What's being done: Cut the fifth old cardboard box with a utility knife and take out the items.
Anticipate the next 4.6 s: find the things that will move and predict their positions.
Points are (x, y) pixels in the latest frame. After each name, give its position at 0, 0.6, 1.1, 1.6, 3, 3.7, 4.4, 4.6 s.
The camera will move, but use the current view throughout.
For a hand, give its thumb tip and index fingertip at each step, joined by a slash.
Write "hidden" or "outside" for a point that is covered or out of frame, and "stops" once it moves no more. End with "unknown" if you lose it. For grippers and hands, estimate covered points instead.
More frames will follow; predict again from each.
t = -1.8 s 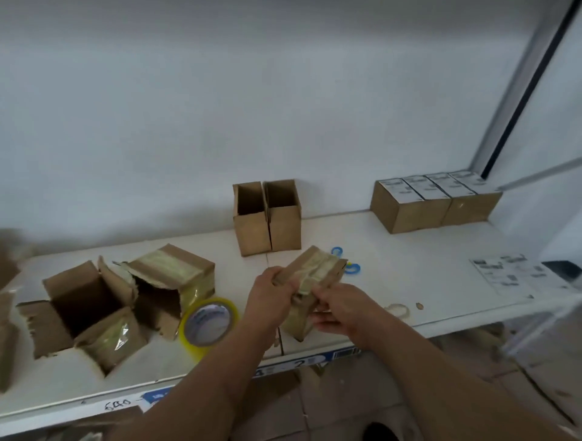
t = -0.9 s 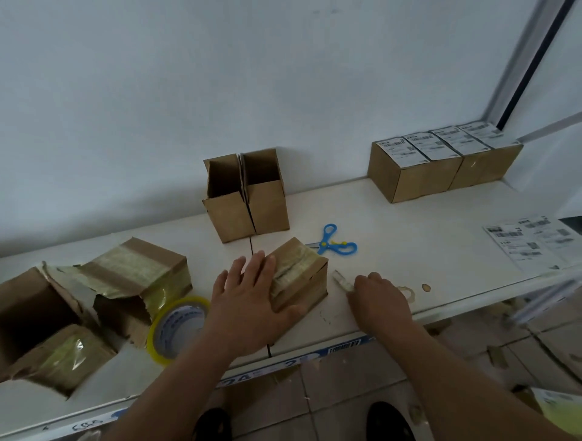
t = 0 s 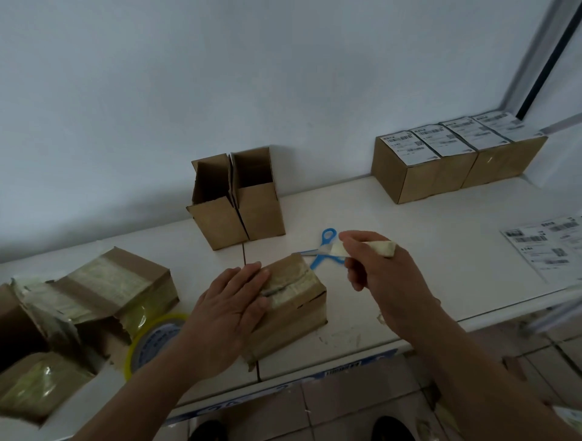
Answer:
old taped cardboard box: (286, 305) (287, 305) (280, 294) (283, 305) (294, 294) (294, 293) (292, 304) (290, 304)
cream utility knife: (362, 248) (354, 268) (369, 264) (373, 266) (367, 309) (353, 357) (274, 251) (272, 250)
left hand: (257, 298)/(267, 266) (264, 302)/(268, 263) (261, 297)/(255, 277) (289, 308)/(293, 287) (314, 320)/(310, 274) (318, 318)/(315, 274) (293, 294)/(256, 252) (292, 295)/(251, 248)
right hand: (348, 237)/(338, 241) (344, 266)/(331, 265) (356, 256)/(350, 258) (358, 257)/(351, 259) (348, 295)/(347, 298) (331, 340)/(335, 342) (260, 248)/(259, 252) (259, 247)/(258, 252)

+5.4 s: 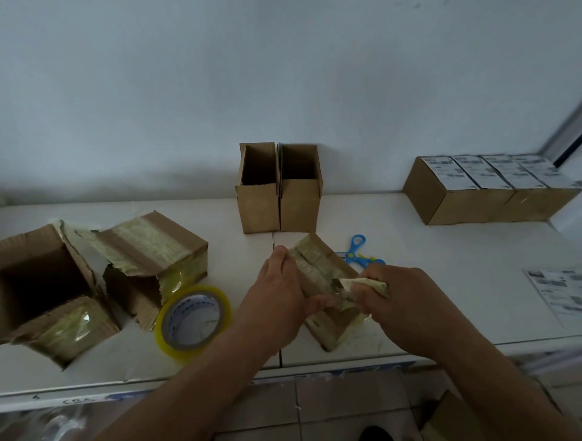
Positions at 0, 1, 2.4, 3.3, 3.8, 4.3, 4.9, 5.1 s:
old taped cardboard box: (325, 291) (332, 292) (344, 292) (325, 296) (331, 296) (321, 296) (323, 307) (321, 308)
cream utility knife: (362, 286) (392, 307) (384, 282) stops
left hand: (335, 295)/(295, 250) (337, 288)/(296, 250) (341, 299)/(339, 271) (307, 250)/(274, 278) (324, 253)/(295, 252) (285, 231)/(278, 221) (298, 246)/(290, 258) (299, 245)/(290, 259)
right hand: (350, 278)/(357, 297) (381, 302)/(386, 322) (363, 273)/(361, 252) (327, 284)/(351, 273) (375, 259)/(365, 258) (337, 271)/(351, 263) (358, 337)/(349, 278) (351, 334)/(349, 273)

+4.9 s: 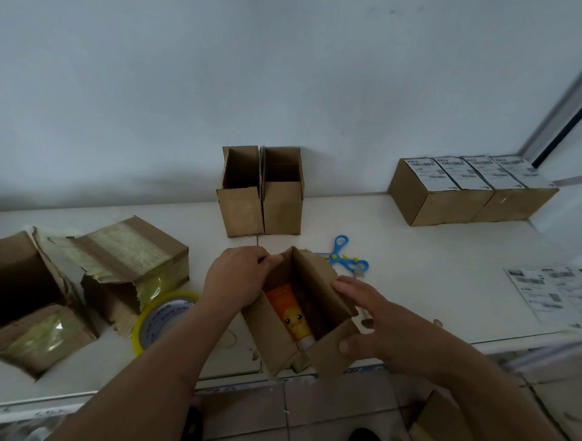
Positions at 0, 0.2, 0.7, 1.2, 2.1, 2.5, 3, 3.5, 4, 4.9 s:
old taped cardboard box: (300, 311) (299, 311) (298, 304) (250, 284) (205, 260) (198, 260) stops
new plain cardboard box: (282, 190) (282, 190) (282, 190) (282, 190) (282, 190) (280, 190) (307, 234) (313, 298) (316, 297) (316, 303)
left hand: (279, 249)/(271, 262) (280, 248)/(270, 262) (264, 277)/(251, 250) (229, 241)/(234, 230) (202, 203)/(203, 196) (255, 185)/(259, 181) (294, 216)/(285, 193) (291, 274)/(282, 251) (310, 292)/(275, 270) (321, 356)/(277, 265)
right hand: (337, 340)/(328, 281) (330, 337)/(329, 276) (325, 325)/(326, 270) (276, 318)/(286, 266) (281, 205)/(289, 204) (296, 178)/(300, 191) (343, 214)/(340, 251) (347, 290)/(345, 321) (358, 280)/(353, 257) (307, 268)/(314, 233)

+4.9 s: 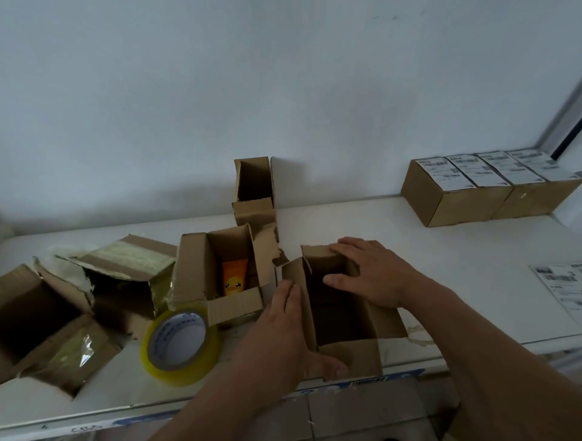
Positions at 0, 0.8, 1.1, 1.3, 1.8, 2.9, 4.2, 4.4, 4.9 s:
old taped cardboard box: (227, 271) (227, 271) (227, 271) (227, 271) (214, 282) (228, 275) stops
orange tube with duck picture: (234, 277) (234, 277) (234, 277) (234, 277) (234, 277) (213, 277) (224, 236) (271, 238) (338, 296)
left hand: (346, 365)/(295, 275) (345, 347)/(294, 271) (328, 311)/(314, 274) (258, 261)/(260, 251) (208, 262)/(207, 254) (205, 270)/(207, 258) (182, 268)/(179, 241) (192, 257)/(182, 238) (299, 295)/(287, 288)
right hand: (326, 276)/(329, 240) (339, 251)/(328, 251) (330, 240)/(327, 242) (328, 234)/(331, 224) (222, 229)/(222, 239) (214, 274)/(215, 275) (229, 217)/(235, 222) (278, 220)/(280, 227) (337, 276)/(341, 277)

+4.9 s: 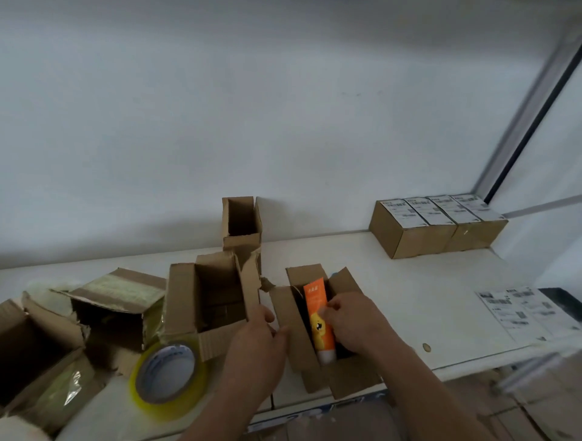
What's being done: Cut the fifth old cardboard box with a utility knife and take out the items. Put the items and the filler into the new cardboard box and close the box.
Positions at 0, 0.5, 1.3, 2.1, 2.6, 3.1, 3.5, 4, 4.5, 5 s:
new plain cardboard box: (323, 332) (325, 326) (328, 313) (328, 313) (328, 313) (328, 313) (328, 313) (328, 313) (331, 329) (326, 331)
white filler wad: hidden hidden hidden (54, 282) (34, 292) (40, 246) (147, 241) (320, 284) (326, 330) (331, 345)
left hand: (287, 321)/(276, 315) (289, 320)/(281, 309) (122, 325)/(113, 322) outside outside outside (88, 241)/(97, 241) (283, 286)/(288, 298) (295, 303)/(288, 303) (286, 307)/(281, 306)
right hand: (319, 304)/(322, 305) (319, 314)/(319, 308) (186, 285)/(183, 287) (50, 275)/(68, 267) (35, 294)/(40, 286) (57, 233)/(49, 231) (143, 243)/(154, 236) (329, 271)/(330, 274) (320, 317)/(317, 308) (311, 315)/(304, 318)

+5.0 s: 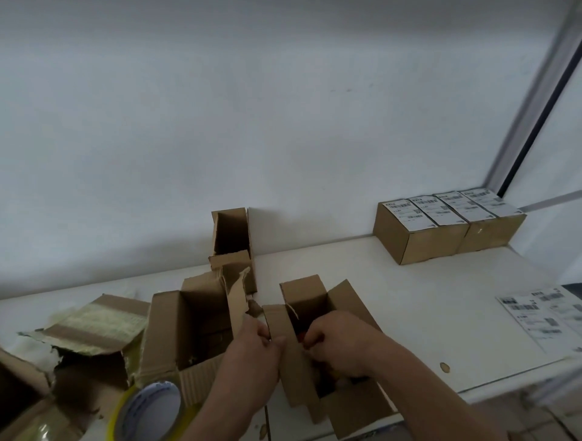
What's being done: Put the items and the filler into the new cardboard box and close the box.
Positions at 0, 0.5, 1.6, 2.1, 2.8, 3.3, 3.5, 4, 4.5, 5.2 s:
new plain cardboard box: (327, 356) (329, 354) hidden hidden hidden (330, 366) (334, 361) (341, 359) (341, 357) (340, 353)
white filler wad: (70, 316) (70, 316) (70, 316) (55, 322) (73, 256) (327, 310) (333, 336) (350, 351) stops
left hand: (279, 333)/(274, 333) (281, 332)/(276, 332) outside outside (10, 286)/(20, 291) (288, 303)/(290, 303) (308, 321)/(307, 311) (317, 333)/(296, 302) (298, 331)/(295, 306) (298, 338)/(298, 308)
right hand: (309, 341)/(301, 343) (309, 333)/(303, 339) (49, 291)/(64, 297) (60, 319)/(77, 303) (81, 250)/(86, 242) (335, 305)/(330, 294) (336, 322)/(337, 320) (346, 328)/(352, 330) (344, 334)/(352, 334) (355, 352)/(350, 322)

